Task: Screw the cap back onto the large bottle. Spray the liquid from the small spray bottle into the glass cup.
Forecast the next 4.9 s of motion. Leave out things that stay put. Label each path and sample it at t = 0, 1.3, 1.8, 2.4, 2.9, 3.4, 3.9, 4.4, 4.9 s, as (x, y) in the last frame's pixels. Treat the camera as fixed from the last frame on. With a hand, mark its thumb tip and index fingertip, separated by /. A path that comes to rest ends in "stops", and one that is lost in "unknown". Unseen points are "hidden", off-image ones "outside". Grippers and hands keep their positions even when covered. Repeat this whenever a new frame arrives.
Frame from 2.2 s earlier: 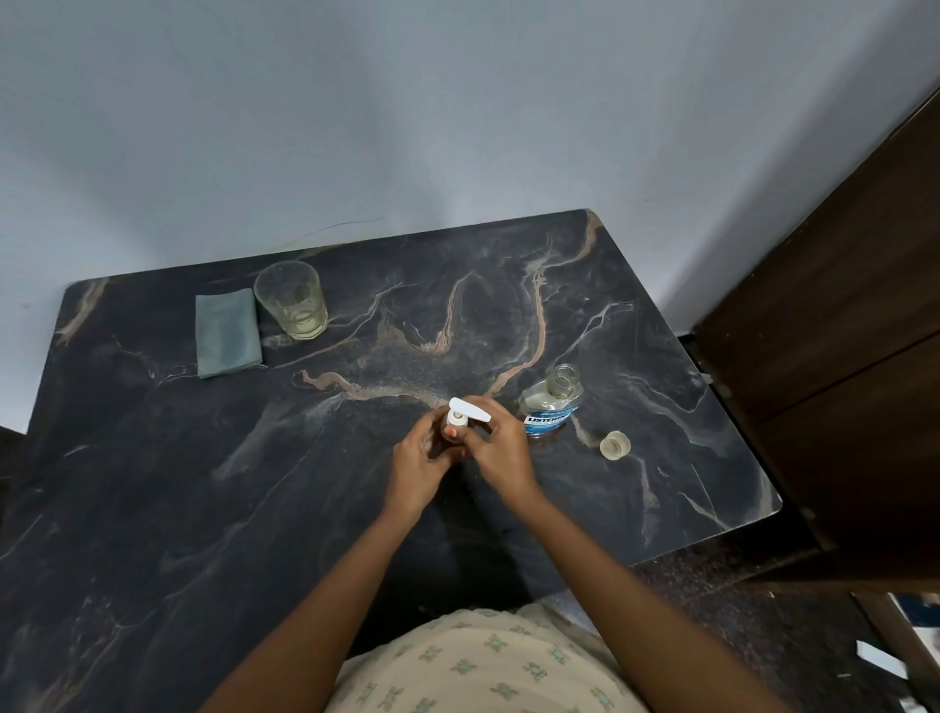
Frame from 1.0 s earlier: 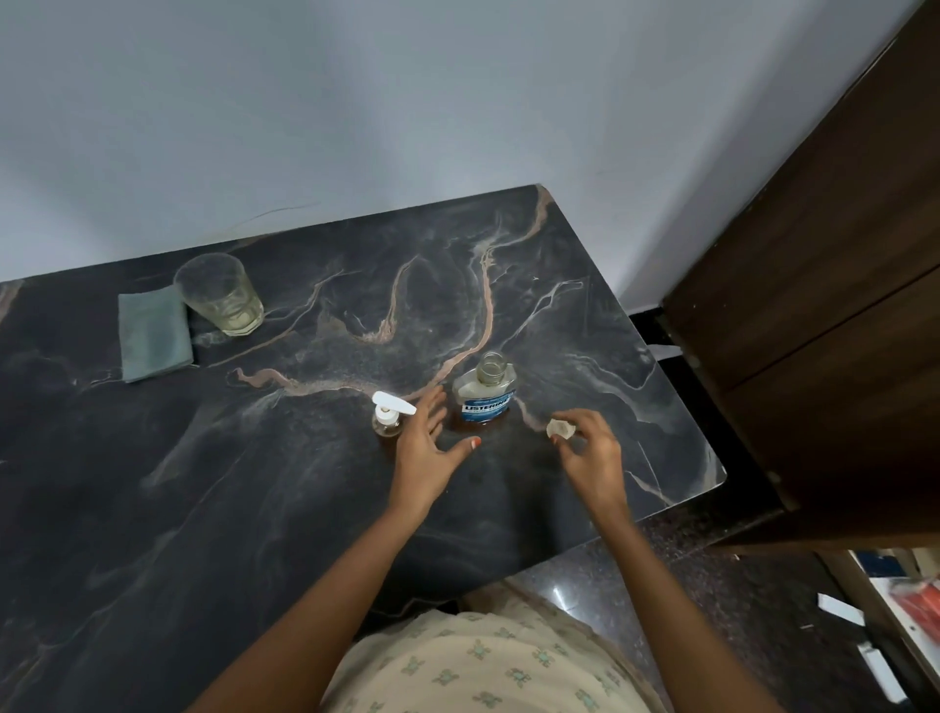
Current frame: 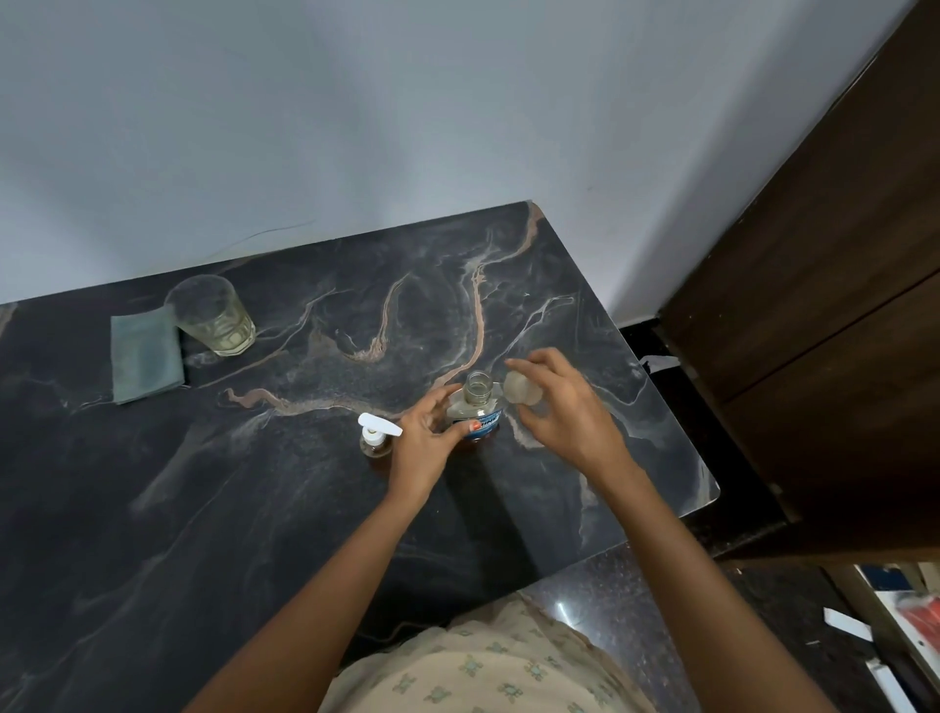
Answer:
translucent off-white bottle cap: (520, 387) (474, 390) stops
left hand: (476, 427)/(467, 384) (477, 424)/(460, 383) (477, 424)/(461, 383) (474, 431)/(457, 388) (466, 463)/(439, 408) (431, 411)/(401, 359) (257, 369)/(211, 320) (216, 341)/(164, 292) (215, 341)/(191, 298)
right hand: (516, 403)/(507, 358) (482, 397)/(450, 381) (472, 386)/(468, 363) (473, 397)/(475, 360) (477, 395)/(484, 361) (438, 347)/(444, 319) (296, 345)/(299, 306) (219, 340)/(223, 272) (206, 349)/(208, 279)

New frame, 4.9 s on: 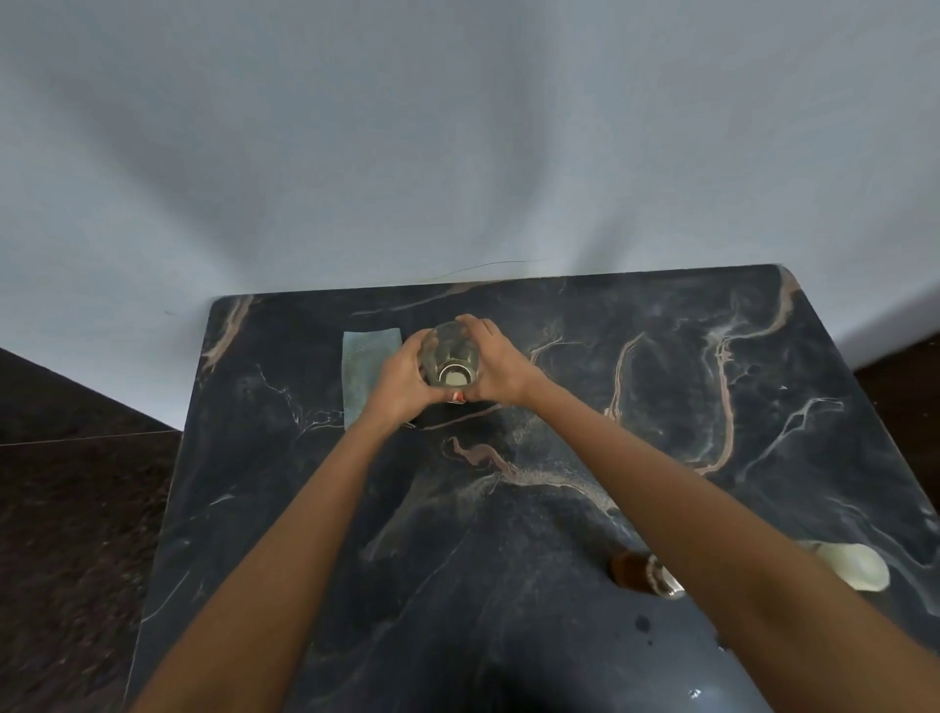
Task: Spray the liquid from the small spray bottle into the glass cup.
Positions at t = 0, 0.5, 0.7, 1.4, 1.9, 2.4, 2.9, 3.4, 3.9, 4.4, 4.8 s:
small amber spray bottle with white pump: (646, 573) (646, 573) (646, 573) (646, 573) (646, 573) (656, 569) (663, 592) (640, 675) (625, 679) (626, 677) (647, 679)
clear glass cup: (451, 357) (484, 460) (507, 538) (537, 619) (541, 609) stops
left hand: (464, 394)/(440, 336) (492, 526)/(472, 428) (514, 613)/(502, 517) (555, 703)/(546, 600) (555, 694)/(522, 559) (564, 689)/(528, 561) stops
right hand: (454, 400)/(461, 320) (484, 520)/(496, 411) (503, 603)/(518, 480) (529, 683)/(552, 556) (558, 681)/(575, 562) (614, 585)/(678, 558) (620, 596)/(665, 571) (640, 709)/(622, 653) outside/(605, 633) (587, 664)/(635, 627) (604, 660)/(663, 621)

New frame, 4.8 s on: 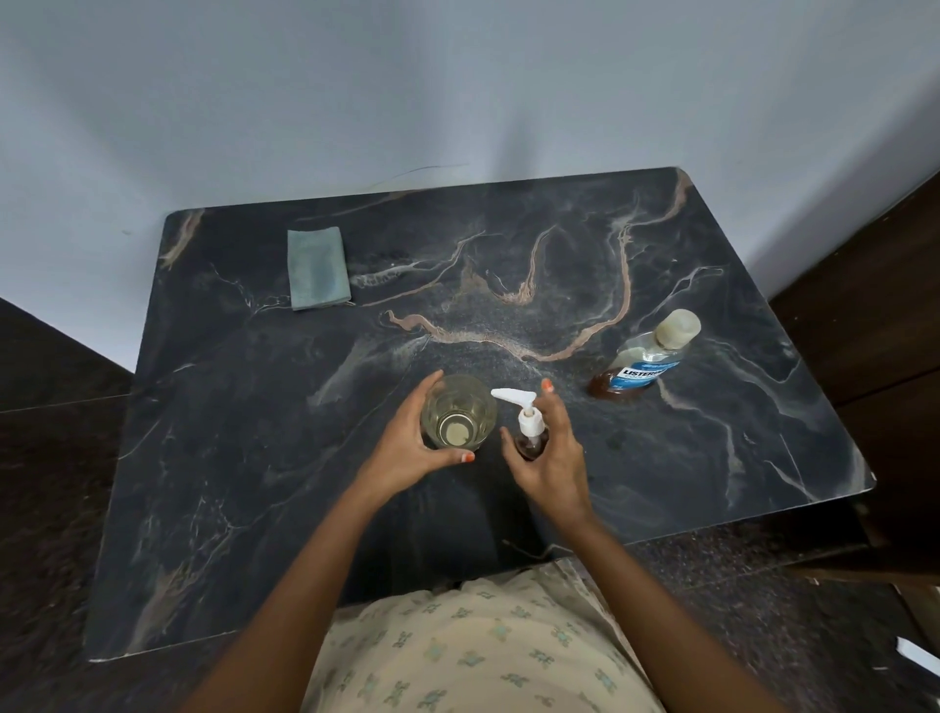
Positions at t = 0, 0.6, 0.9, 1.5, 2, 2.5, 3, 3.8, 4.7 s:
small amber spray bottle with white pump: (530, 431) (522, 434) (518, 431) (513, 434) (512, 435) (516, 430) (516, 428) (516, 426) (536, 402)
right hand: (503, 433)/(535, 377) (505, 444)/(507, 400) (498, 443)/(502, 389) (497, 445)/(491, 399) (497, 447)/(493, 400) (505, 440)/(499, 397) (512, 437)/(500, 397) (509, 435)/(499, 394) (505, 409)/(540, 344)

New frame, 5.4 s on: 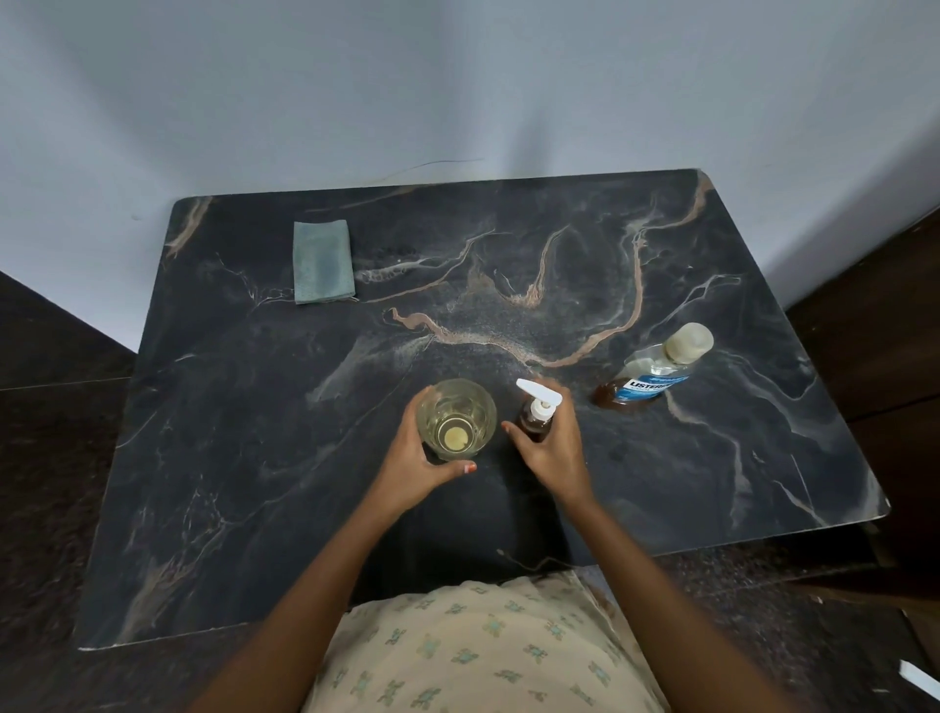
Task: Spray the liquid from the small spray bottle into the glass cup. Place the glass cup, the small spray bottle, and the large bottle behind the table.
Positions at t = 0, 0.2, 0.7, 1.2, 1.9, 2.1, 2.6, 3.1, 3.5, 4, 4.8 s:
small amber spray bottle with white pump: (536, 415) (539, 416) (526, 374) (485, 256) (470, 218) stops
large Listerine bottle: (646, 376) (646, 376) (646, 376) (646, 376) (646, 376) (646, 376) (646, 376) (646, 376) (646, 376) (646, 376) (615, 288)
translucent off-white bottle cap: (689, 344) (689, 344) (689, 344) (689, 344) (689, 344) (689, 344) (689, 344) (689, 344) (689, 344) (689, 344) (643, 244)
clear glass cup: (457, 419) (456, 420) (444, 378) (395, 260) (389, 229) stops
left hand: (474, 469)/(436, 389) (482, 467)/(440, 397) (472, 416)/(430, 361) (427, 287)/(377, 252) (416, 251)/(369, 228) (417, 252)/(368, 226) (408, 273)/(359, 236) (461, 336)/(431, 293) (539, 388)/(513, 342) (626, 399)/(606, 350) (598, 302)/(588, 276)
right hand: (502, 425)/(529, 380) (502, 432)/(537, 397) (501, 395)/(529, 367) (472, 286)/(487, 252) (463, 246)/(468, 209) (462, 249)/(466, 209) (467, 257)/(484, 217) (500, 334)/(505, 300) (560, 405)/(566, 371) (657, 407)/(676, 380) (612, 311)/(624, 282)

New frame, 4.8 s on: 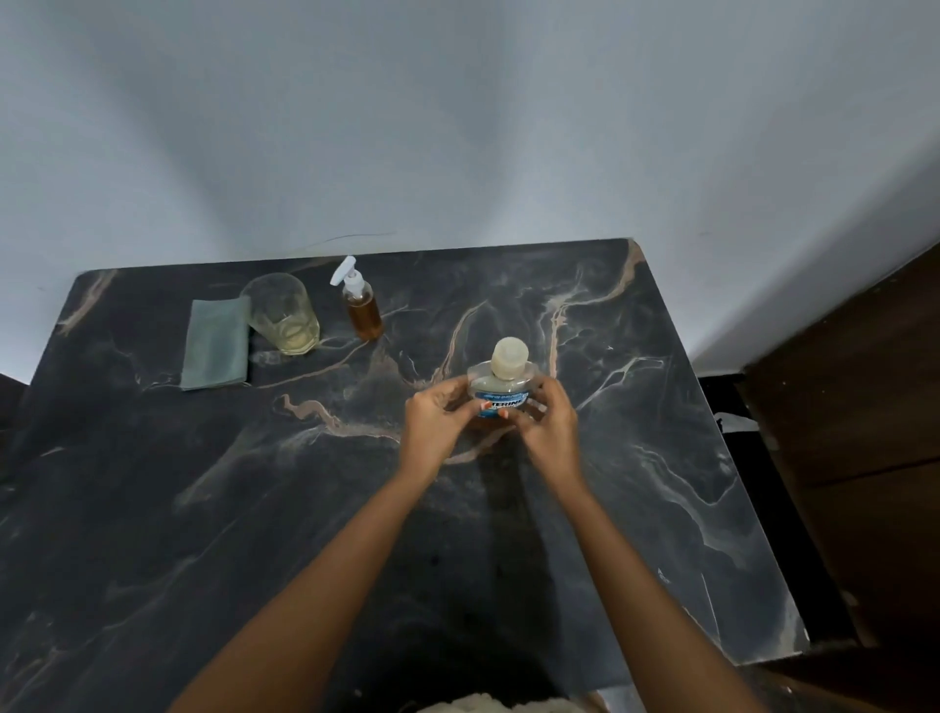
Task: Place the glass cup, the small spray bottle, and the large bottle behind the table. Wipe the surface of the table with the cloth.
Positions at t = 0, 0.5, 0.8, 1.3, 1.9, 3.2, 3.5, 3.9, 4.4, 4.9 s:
large Listerine bottle: (501, 390) (463, 298) stops
translucent off-white bottle cap: (510, 357) (464, 260) (458, 252) stops
folded grey-green cloth: (216, 343) (216, 343) (216, 343) (216, 343) (216, 343) (214, 340) (208, 358) (226, 449) (316, 586) (325, 620)
left hand: (482, 405)/(475, 375) (449, 311)/(439, 289) (444, 303)/(433, 283) (438, 311)/(423, 288) (366, 385)/(356, 364) (206, 348)/(199, 340) (192, 361)/(187, 356) (204, 446)/(201, 439) (292, 588)/(287, 566) (294, 617)/(288, 594)
right hand: (502, 411)/(516, 380) (468, 318)/(481, 289) (464, 310)/(477, 282) (469, 319)/(484, 290) (403, 390)/(407, 367) (229, 365)/(231, 342) (222, 375)/(221, 362) (251, 461)/(235, 444) (344, 601)/(325, 570) (347, 636)/(343, 599)

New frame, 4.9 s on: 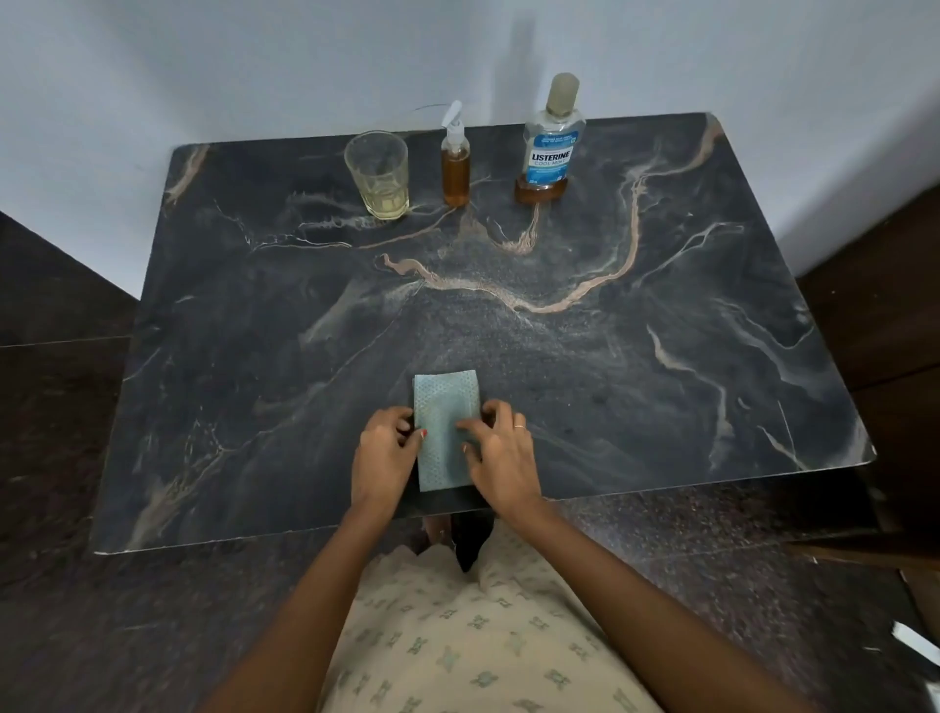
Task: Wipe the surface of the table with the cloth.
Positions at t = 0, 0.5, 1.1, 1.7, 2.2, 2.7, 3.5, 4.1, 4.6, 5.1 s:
folded grey-green cloth: (446, 429) (453, 426) (507, 382) (544, 421) (452, 425) (568, 427) (465, 454) (632, 428) (554, 473) (661, 393)
left hand: (420, 428)/(410, 412) (381, 418)/(370, 382) (374, 416)/(365, 379) stops
right hand: (468, 439)/(461, 414) (421, 431)/(445, 383) (484, 375)/(493, 337) (525, 430)/(521, 388) (425, 434)/(427, 391) (553, 435)/(547, 393) (448, 477)/(432, 437) (608, 423)/(614, 384) (537, 493)/(524, 448) (639, 385)/(651, 352)

